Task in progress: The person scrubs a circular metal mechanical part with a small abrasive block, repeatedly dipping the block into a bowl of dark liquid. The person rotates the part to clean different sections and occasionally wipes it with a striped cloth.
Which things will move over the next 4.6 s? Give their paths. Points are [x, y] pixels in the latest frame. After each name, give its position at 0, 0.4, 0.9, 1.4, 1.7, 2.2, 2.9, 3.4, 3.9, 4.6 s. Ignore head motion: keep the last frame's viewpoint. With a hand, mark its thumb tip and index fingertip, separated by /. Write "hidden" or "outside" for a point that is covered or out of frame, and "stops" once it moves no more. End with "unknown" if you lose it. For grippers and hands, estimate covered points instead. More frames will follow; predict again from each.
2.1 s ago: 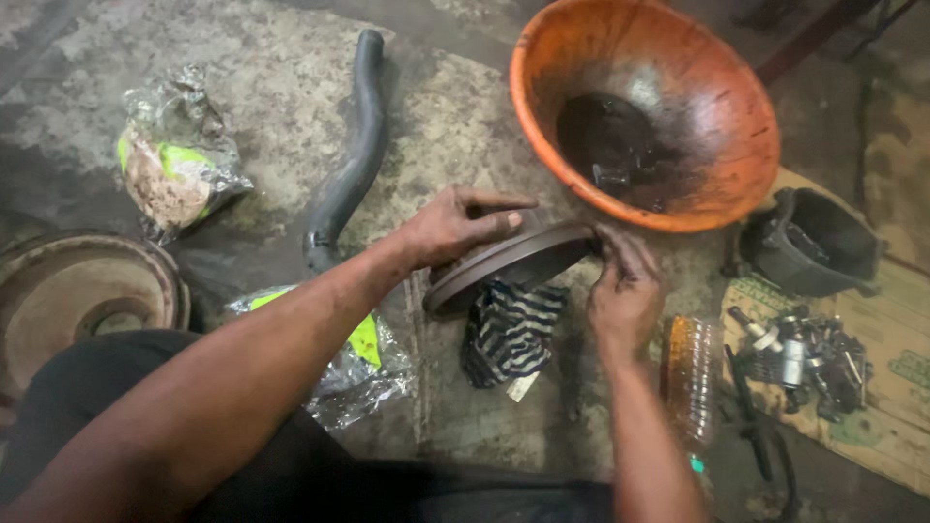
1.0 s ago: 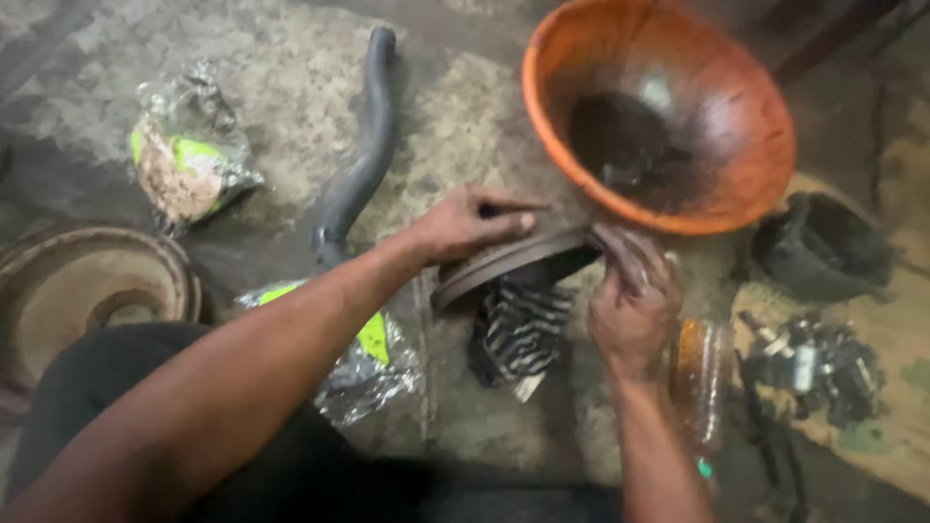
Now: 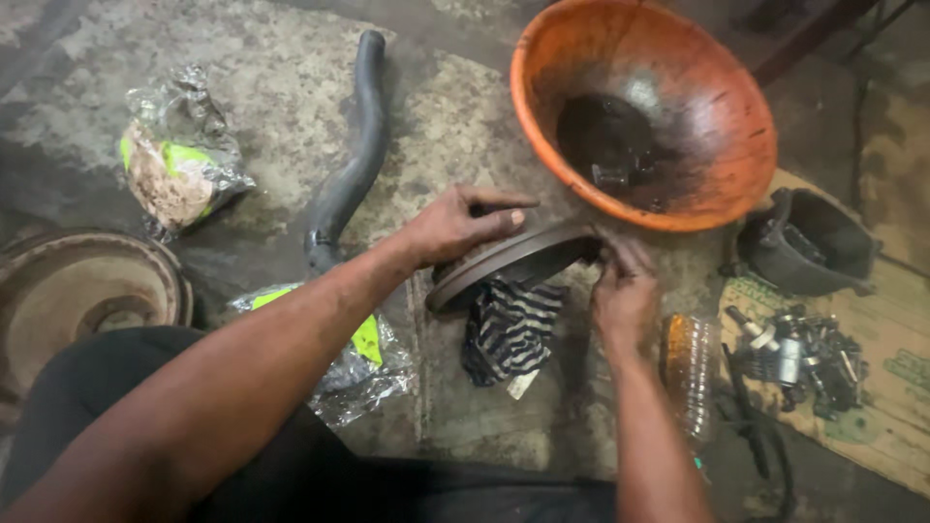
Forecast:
small dark sandpaper scrap: [600, 254] [596, 235] [592, 249] [605, 239] [603, 239] [594, 229] [618, 242] [600, 227] [600, 231] [615, 245]
left hand: [518, 223]/[532, 207] [517, 219]/[531, 199] [518, 215]/[532, 199] [526, 217]/[540, 203] [522, 212]/[536, 198] [521, 204]/[530, 189] [517, 208]/[524, 174] [536, 213]/[527, 202] [543, 214]/[527, 204] [535, 220]/[527, 207]
right hand: [606, 251]/[600, 223] [611, 245]/[600, 223] [602, 241]/[604, 216] [618, 244]/[611, 217] [616, 238]/[608, 217] [608, 258]/[600, 226] [625, 247]/[624, 230] [601, 234]/[600, 222] [600, 240]/[599, 213] [597, 222]/[601, 220]

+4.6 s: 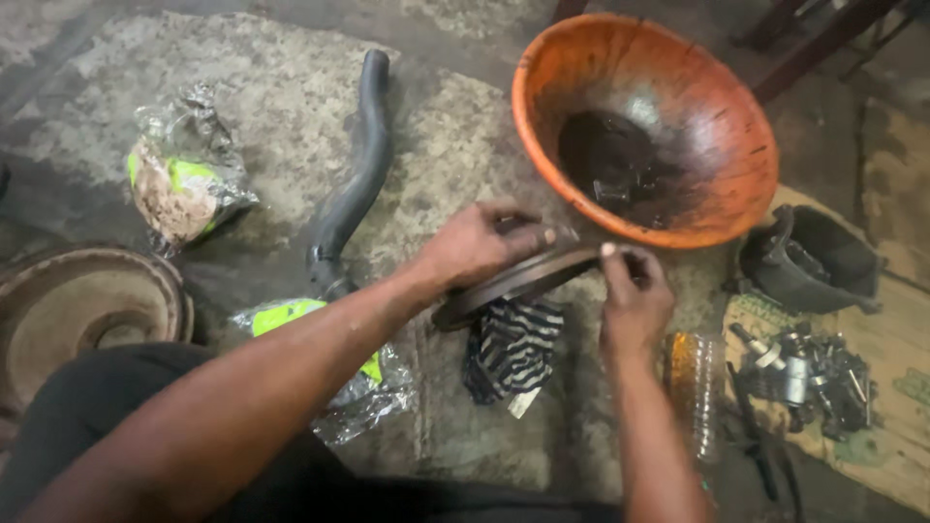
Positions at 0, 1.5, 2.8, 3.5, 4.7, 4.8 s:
flat grey abrasive block: hidden hidden hidden [620, 346] [647, 228] [635, 231]
small dark sandpaper scrap: [628, 263] [582, 261] [571, 345] [569, 322] stops
left hand: [547, 238]/[538, 223] [547, 232]/[535, 216] [539, 218]/[523, 208] [544, 220]/[524, 209] [559, 249]/[538, 221] [560, 244]/[538, 218]
right hand: [610, 240]/[613, 238] [563, 276]/[573, 266] [537, 379]/[550, 368] [617, 363]/[621, 340] [620, 235]/[701, 188] [605, 250]/[682, 201]

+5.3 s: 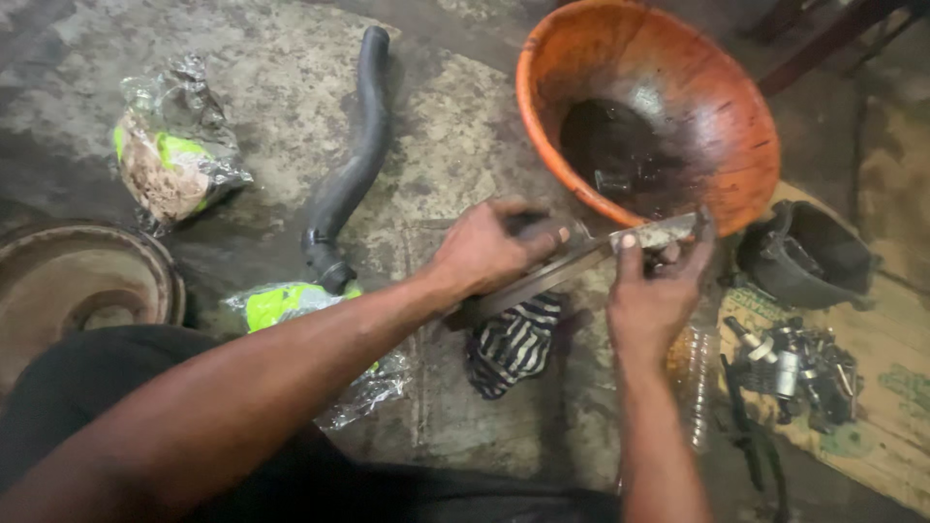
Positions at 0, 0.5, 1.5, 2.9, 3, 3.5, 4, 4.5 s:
flat grey abrasive block: [657, 232] [654, 228] [646, 218] [651, 246] [660, 241] [659, 233] [657, 226] [615, 226]
left hand: [562, 241]/[538, 214] [555, 236]/[539, 216] [564, 240]/[545, 217] [554, 249]/[546, 225] [554, 249]/[545, 223] [561, 242]/[546, 221] [559, 232]/[546, 219] [560, 222]/[546, 208]
right hand: [626, 237]/[711, 196] [615, 235]/[703, 194] [618, 231]/[692, 195] [626, 248]/[697, 216] [627, 252]/[700, 221] [629, 238]/[708, 197] [622, 237]/[700, 188] [604, 236]/[668, 194]

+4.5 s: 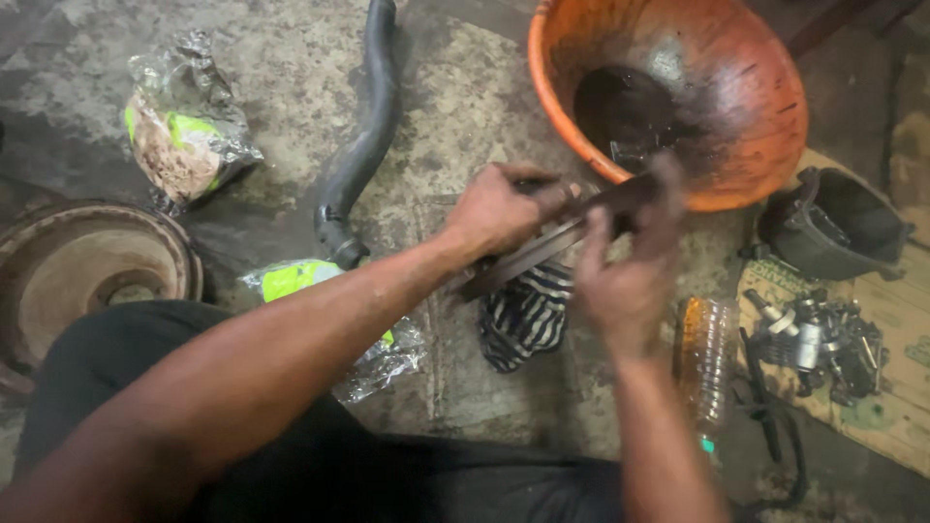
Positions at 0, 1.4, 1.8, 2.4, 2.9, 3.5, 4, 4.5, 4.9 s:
dark round metal brake drum: [526, 247] [533, 251] [552, 228] [539, 243] [543, 233] [542, 230] [538, 238] [529, 240] [523, 246]
flat grey abrasive block: [625, 196] [643, 185] [673, 178] [647, 189] [671, 166] [673, 179] [665, 174] [623, 188] [633, 192]
left hand: [568, 194]/[554, 182] [573, 205]/[562, 189] [575, 187]/[563, 180] [583, 191]/[573, 179] [576, 192]/[565, 174] [568, 184]/[556, 173] [567, 193]/[554, 181] [570, 186]/[560, 178] [560, 175]/[551, 184]
right hand: [614, 208]/[681, 161] [621, 200]/[688, 153] [653, 186]/[727, 167] [609, 207]/[692, 160] [633, 173]/[721, 124] [644, 184]/[742, 130] [633, 182]/[722, 124] [589, 206]/[668, 149] [604, 210]/[670, 157]

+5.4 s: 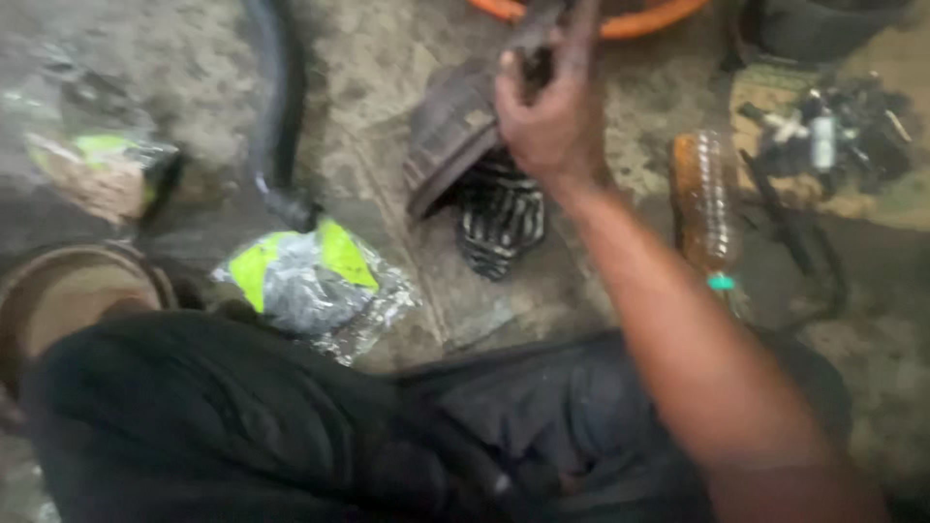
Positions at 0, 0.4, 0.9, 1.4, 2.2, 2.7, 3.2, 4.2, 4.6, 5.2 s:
dark round metal brake drum: [458, 134] [458, 134] [465, 222] [471, 226] [462, 216] [457, 218] [460, 218] [471, 219] stops
flat grey abrasive block: [535, 29] [482, 78] [568, 125] [579, 148] [543, 143] [527, 160] [546, 154] [584, 137] [573, 144] [568, 150]
left hand: [410, 117]/[405, 113] [337, 71]/[336, 54] [466, 176]/[468, 162] [485, 183]/[486, 162] [481, 162]/[480, 148] [481, 167]/[477, 151] [487, 164]/[482, 152] [488, 168]/[484, 155] [525, 352]/[522, 344] [476, 376]/[497, 360]
right hand: [512, 59]/outside [464, 109]/[498, 37] [546, 142]/[609, 78] [560, 151]/[625, 96] [516, 168]/[580, 96] [508, 189]/[562, 119] [517, 183]/[573, 108] [567, 149]/[625, 98] [558, 155]/[602, 100] [549, 162]/[592, 102]

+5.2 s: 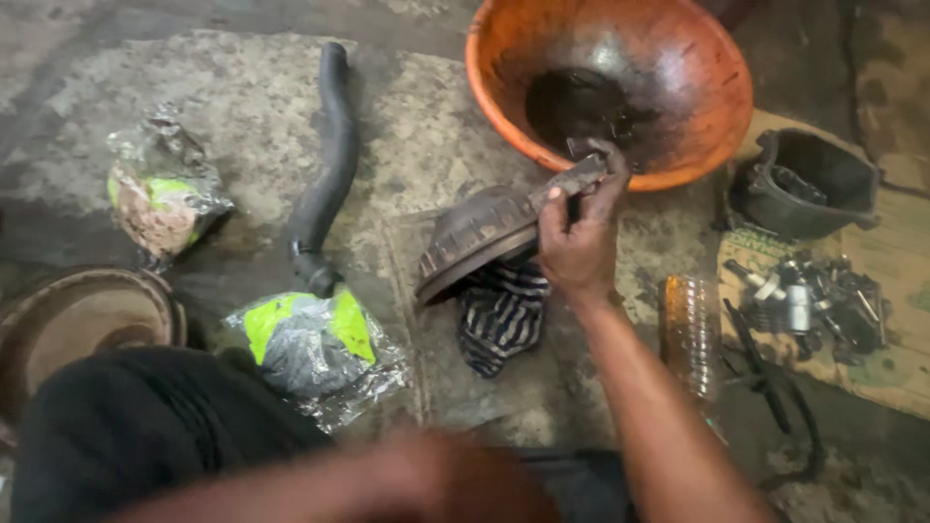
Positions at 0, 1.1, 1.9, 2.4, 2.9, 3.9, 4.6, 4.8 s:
flat grey abrasive block: [571, 182] [581, 183] [594, 182] [591, 179] [588, 185] [598, 193] [595, 181] [561, 180]
left hand: [477, 388]/[498, 375] [495, 205]/[487, 187] [491, 209]/[486, 190] [492, 211]/[489, 194] [480, 202]/[480, 186] [482, 216]/[485, 192] stops
right hand: [554, 192]/[593, 139] [567, 193]/[622, 143] [574, 183]/[634, 125] [573, 186]/[631, 127] [570, 208]/[627, 155] [570, 191]/[635, 149] [563, 191]/[634, 144] [532, 202]/[596, 146]

